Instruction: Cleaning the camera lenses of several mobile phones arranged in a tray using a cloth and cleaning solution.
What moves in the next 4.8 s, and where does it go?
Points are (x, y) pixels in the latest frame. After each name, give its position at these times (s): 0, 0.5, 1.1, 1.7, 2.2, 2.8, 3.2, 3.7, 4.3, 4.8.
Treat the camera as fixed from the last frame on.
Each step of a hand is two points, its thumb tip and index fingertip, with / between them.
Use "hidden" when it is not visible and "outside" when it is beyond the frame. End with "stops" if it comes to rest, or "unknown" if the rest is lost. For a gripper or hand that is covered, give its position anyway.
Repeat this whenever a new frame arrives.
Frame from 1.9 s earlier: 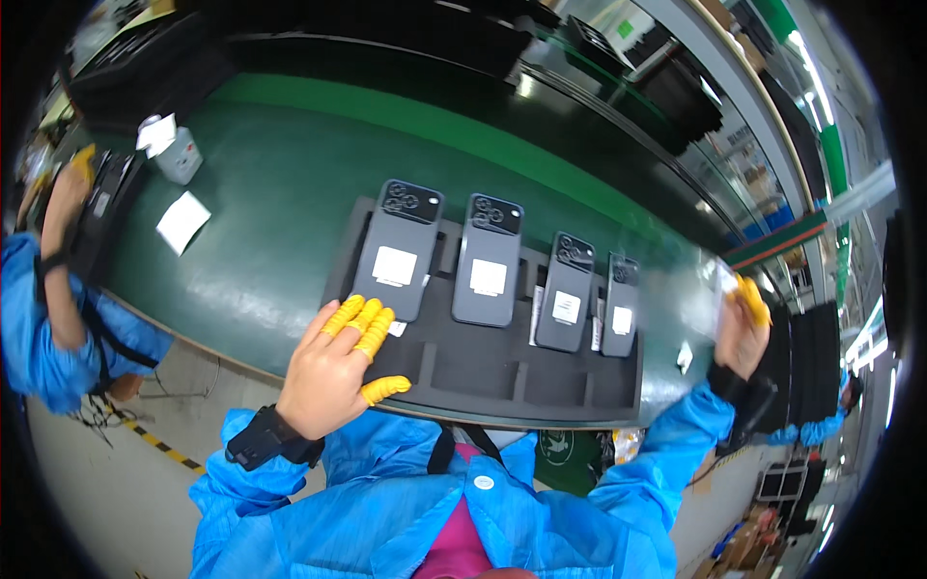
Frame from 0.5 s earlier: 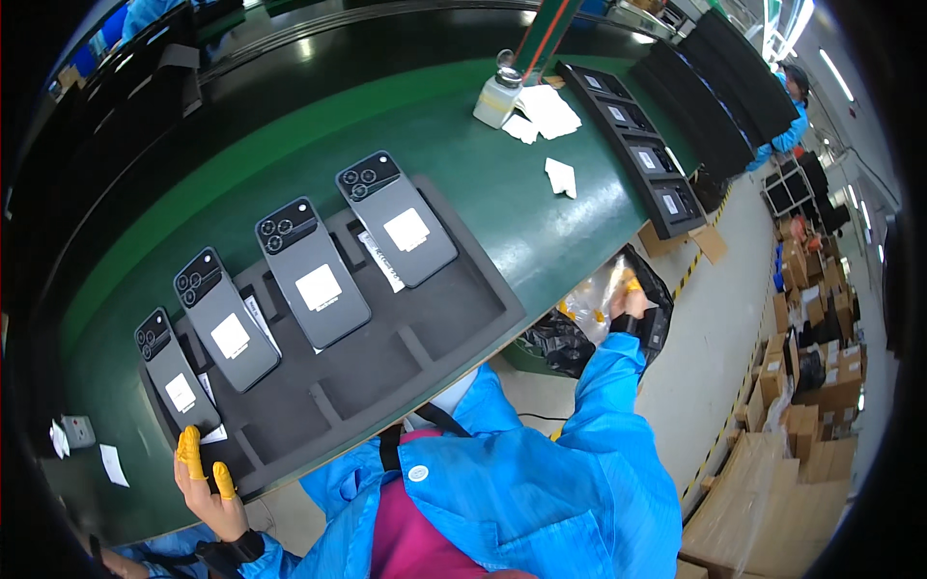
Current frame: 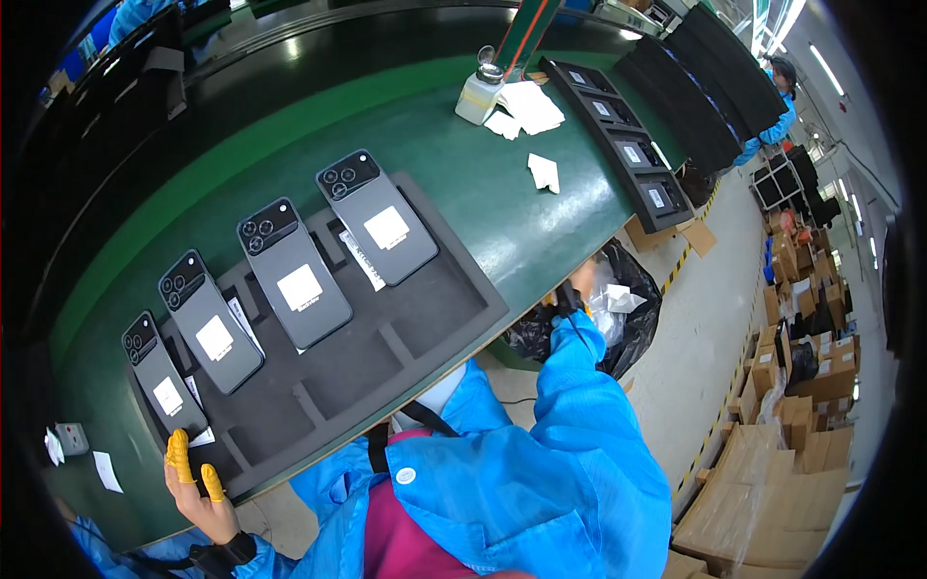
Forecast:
white cleaning cloth: (543, 172) (543, 172) (542, 171) (569, 213) (534, 183) (467, 104) (472, 105) (495, 71) (490, 70) (347, 148)
left hand: (205, 464)/(176, 441) (206, 468)/(181, 444) (229, 478)/(190, 453) (303, 475)/(257, 438) (299, 481)/(264, 453) (305, 484)/(272, 451) (308, 489)/(268, 450) (98, 490)/(61, 459) (250, 282)/(248, 215) (382, 291)/(383, 206)
right hand: (576, 275)/(579, 272) (566, 281)/(558, 275) (558, 187)/(552, 171) (614, 213)/(584, 203) (553, 188)/(548, 158) (479, 114)/(473, 98) (487, 109)/(479, 90) (504, 87)/(498, 82) (508, 90)/(498, 82) (369, 154)/(354, 146)

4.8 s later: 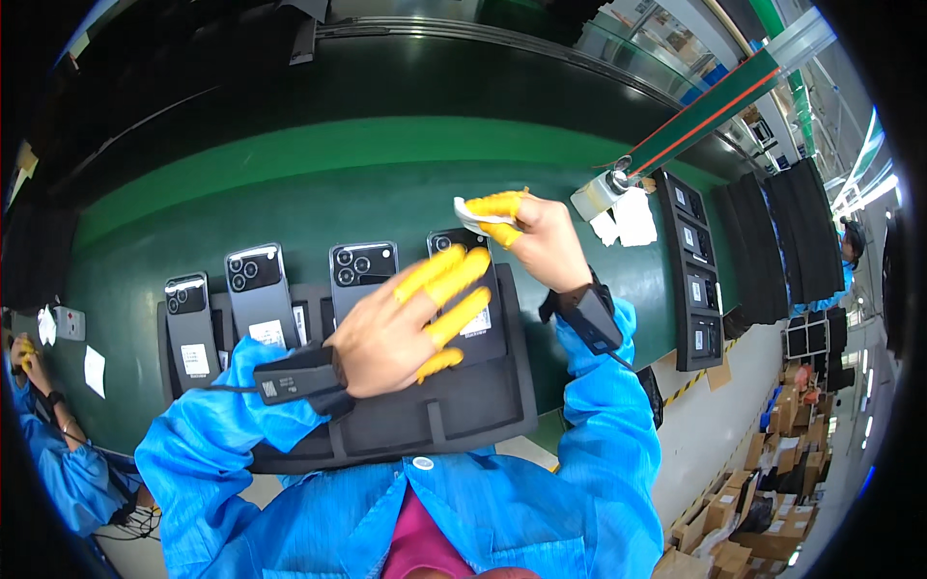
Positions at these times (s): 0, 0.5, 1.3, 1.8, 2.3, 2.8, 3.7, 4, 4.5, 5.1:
white cleaning cloth: (471, 214) (399, 241) (398, 235) (460, 155) (560, 160) (507, 166) (452, 192) (426, 212) (546, 211) (614, 181)
left hand: (449, 360)/(487, 296) (524, 362)/(583, 343) (527, 327)/(607, 286) (547, 346)/(511, 328) (509, 368)/(506, 358) (529, 358)/(521, 349) (476, 362)/(500, 349) (487, 345)/(488, 340) (434, 373)/(414, 347) (450, 387)/(468, 334)
right hand: (486, 223)/(475, 208) (416, 266)/(409, 244) (440, 238)/(436, 228) (465, 169)/(468, 136) (575, 177)/(567, 133) (522, 184)/(524, 136) (462, 207)/(456, 171) (440, 227)/(431, 193) (563, 219)/(553, 188) (623, 197)/(616, 186)

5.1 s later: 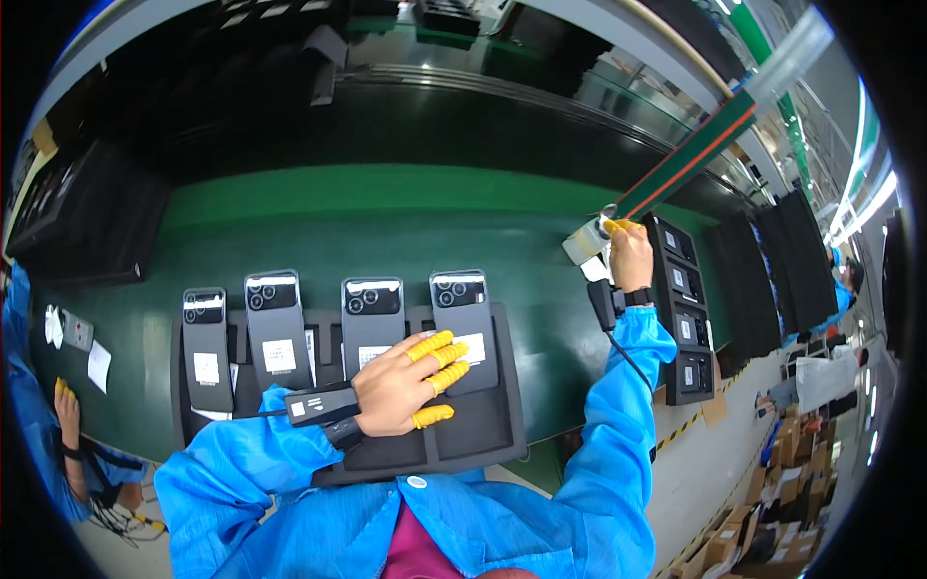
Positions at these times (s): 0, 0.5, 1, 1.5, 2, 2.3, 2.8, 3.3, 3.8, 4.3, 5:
white cleaning cloth: (605, 224) (463, 277) (476, 294) (454, 284) (446, 300) (454, 299) (467, 288) (514, 270) (485, 279) (446, 278) (475, 265)
right hand: (614, 239)/(608, 229) (498, 289)/(478, 269) (497, 315)/(474, 295) (483, 307)/(462, 288) (474, 330)/(452, 307) (480, 326)/(462, 306) (491, 308)/(474, 293) (529, 288)/(520, 277) (515, 296)/(503, 285) (472, 301)/(464, 288) (492, 282)/(480, 266)

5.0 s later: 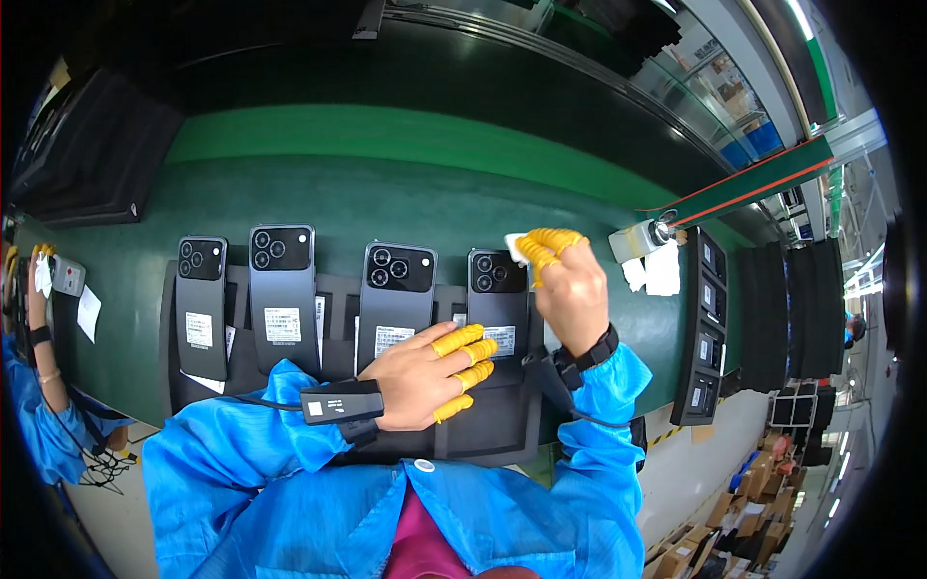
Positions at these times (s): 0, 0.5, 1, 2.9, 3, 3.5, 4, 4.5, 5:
white cleaning cloth: (517, 248) (502, 260) (512, 272) (498, 316) (526, 308) (486, 306) (476, 284) (498, 293) (561, 285)
right hand: (532, 269)/(523, 250) (532, 283)/(520, 268) (528, 301)/(519, 286) (531, 320)/(513, 311) (545, 327)/(529, 315) (514, 329)/(503, 315) (508, 303)/(489, 284) (526, 319)/(508, 299) (585, 309)/(577, 290)

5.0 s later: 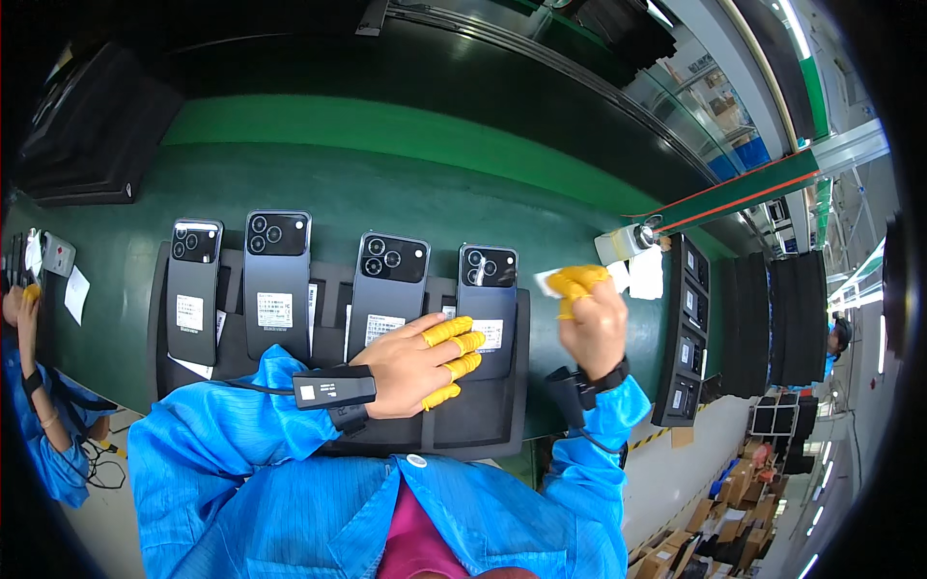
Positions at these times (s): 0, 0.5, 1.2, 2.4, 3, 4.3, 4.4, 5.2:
white cleaning cloth: (547, 282) (557, 278) (528, 255) (517, 291) (462, 258) (536, 248) (533, 249) (479, 272)
right hand: (570, 307)/(563, 288) (568, 299)/(563, 286) (552, 278)/(545, 264) (541, 311)/(533, 296) (491, 279)/(471, 260) (550, 269)/(544, 257) (549, 271)/(542, 257) (504, 291)/(490, 272)

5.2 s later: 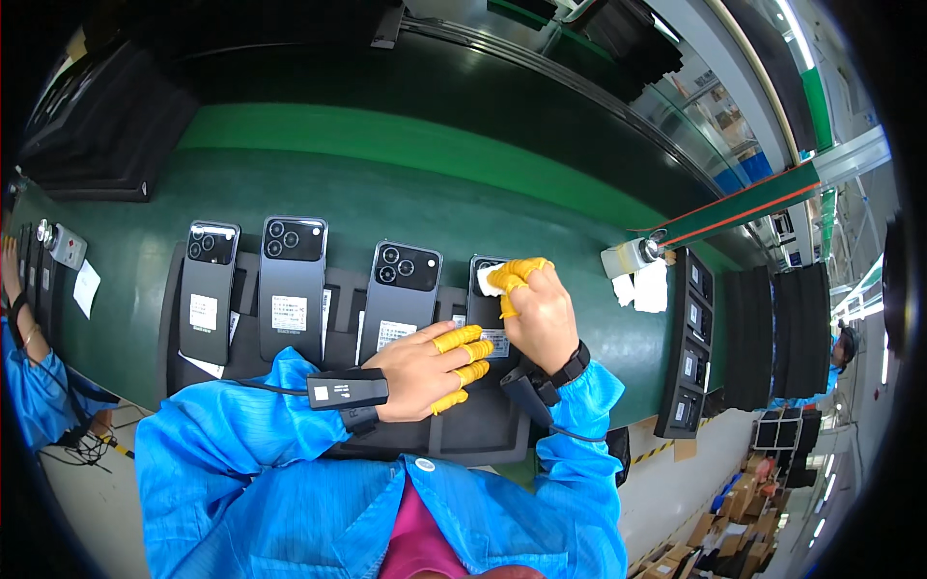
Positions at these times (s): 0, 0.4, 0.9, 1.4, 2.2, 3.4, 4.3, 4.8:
white cleaning cloth: (490, 279) (537, 246) (478, 280) (540, 252) (502, 251) (485, 278) (550, 257) (508, 289)
right hand: (513, 299)/(501, 280) (552, 270)/(547, 254) (505, 302)/(491, 284) (555, 271)/(551, 256) (528, 273)/(516, 252) (510, 295)/(495, 281) (561, 276)/(554, 261) (530, 301)/(523, 285)

